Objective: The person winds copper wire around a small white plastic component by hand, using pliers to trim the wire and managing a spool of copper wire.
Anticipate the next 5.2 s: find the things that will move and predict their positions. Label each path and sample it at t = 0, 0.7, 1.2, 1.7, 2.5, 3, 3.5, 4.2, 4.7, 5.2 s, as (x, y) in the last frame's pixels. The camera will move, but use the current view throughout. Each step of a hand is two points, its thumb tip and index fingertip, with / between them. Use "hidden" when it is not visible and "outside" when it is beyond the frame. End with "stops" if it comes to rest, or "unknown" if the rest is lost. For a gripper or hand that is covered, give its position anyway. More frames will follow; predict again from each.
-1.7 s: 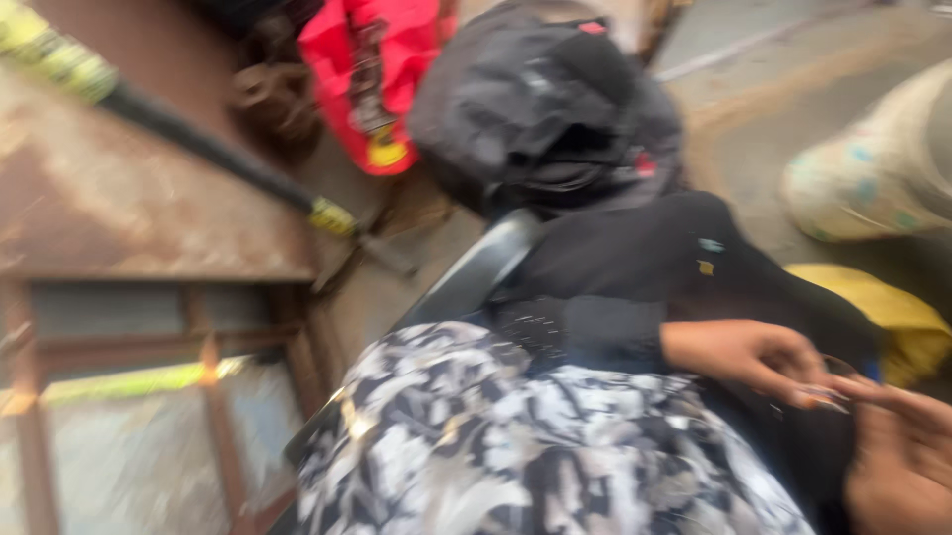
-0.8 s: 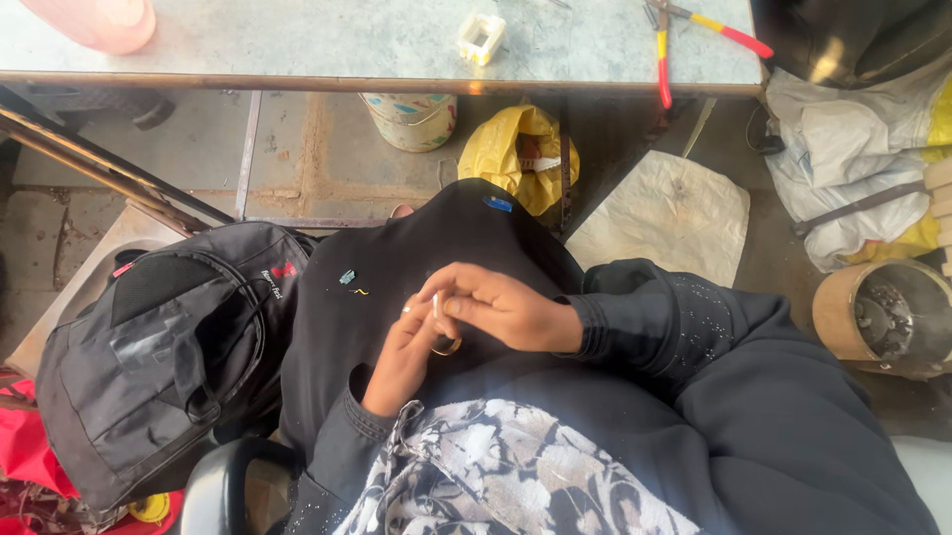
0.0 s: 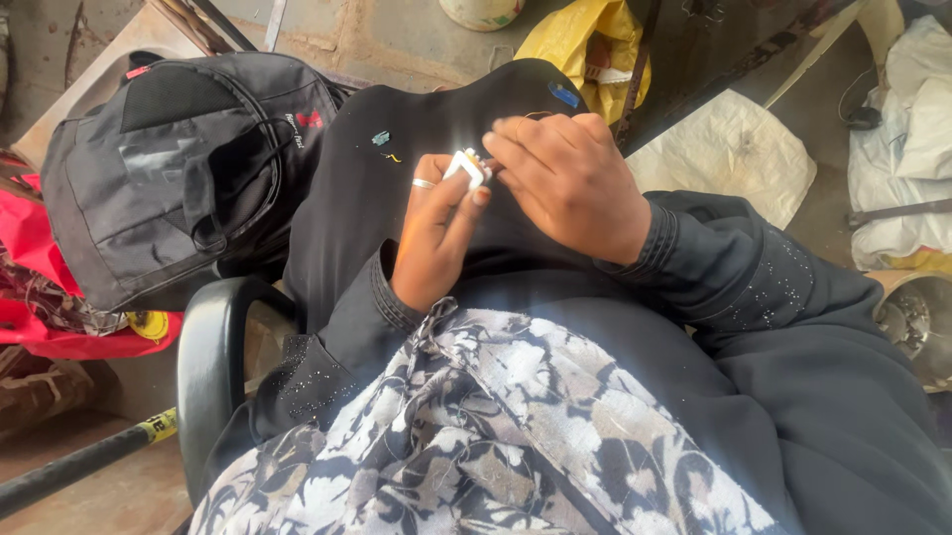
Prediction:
small white plastic bobbin: (467, 168) (503, 189) (499, 192) (382, 159) (385, 149) (456, 216) (419, 194) (430, 187) (417, 186) (397, 182)
coiled strand of copper wire: (495, 163) (523, 194) (530, 210) (475, 194) (491, 252) (611, 111) (521, 124) (469, 212) (439, 207) (426, 193)
left hand: (485, 196)/(492, 168) (489, 206)/(514, 206) (499, 225)/(505, 207) (369, 147)/(417, 139) (362, 167)/(389, 153) (436, 217)/(448, 227) (393, 200)/(420, 204) (468, 230)/(449, 175) (471, 222)/(435, 187) (445, 202)/(410, 191)
right hand: (503, 175)/(490, 143) (528, 205)/(550, 202) (536, 229)/(559, 225) (518, 219)/(537, 217) (551, 287)/(569, 284) (737, 56)/(699, 69) (555, 160)/(543, 108) (504, 207)/(479, 199) (496, 251)/(444, 206) (479, 257)/(441, 194)

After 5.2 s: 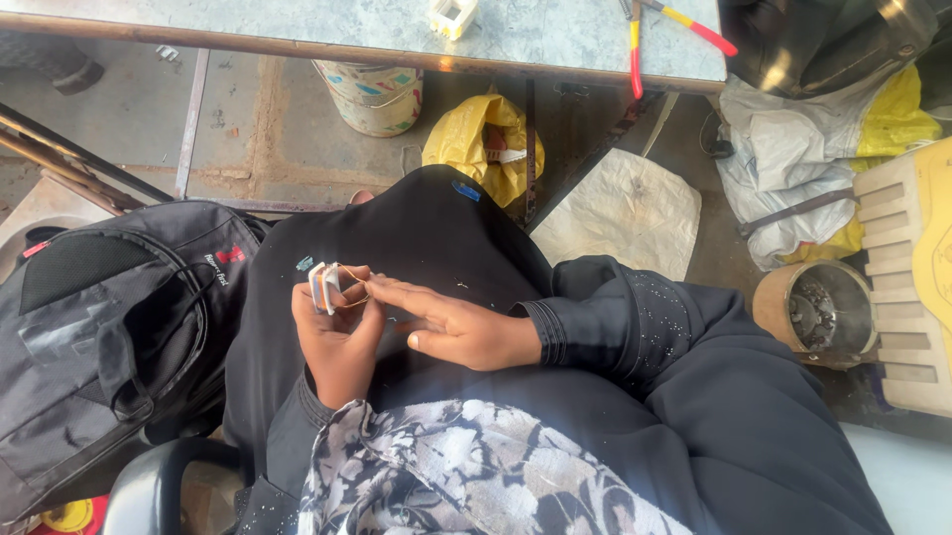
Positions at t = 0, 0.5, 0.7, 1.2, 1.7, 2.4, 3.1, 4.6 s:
small white plastic bobbin: (326, 288) (350, 282) (351, 275) (395, 294) (392, 287) (393, 285) (334, 297) (333, 264)
coiled strand of copper wire: (354, 293) (362, 269) (363, 263) (437, 333) (409, 280) (409, 279) (380, 267) hidden
left hand: (375, 296)/(340, 294) (374, 287)/(358, 273) (376, 285)/(358, 267) (401, 314)/(398, 295) (401, 307)/(411, 297) (396, 298)/(390, 292) (307, 288)/(340, 268) (326, 279)/(347, 238)
right hand: (416, 340)/(368, 291) (401, 348)/(367, 273) (404, 349)/(365, 279) (406, 320)/(380, 236) (405, 293)/(371, 253) (432, 240)/(418, 238) (417, 278)/(392, 248) (419, 321)/(389, 313)

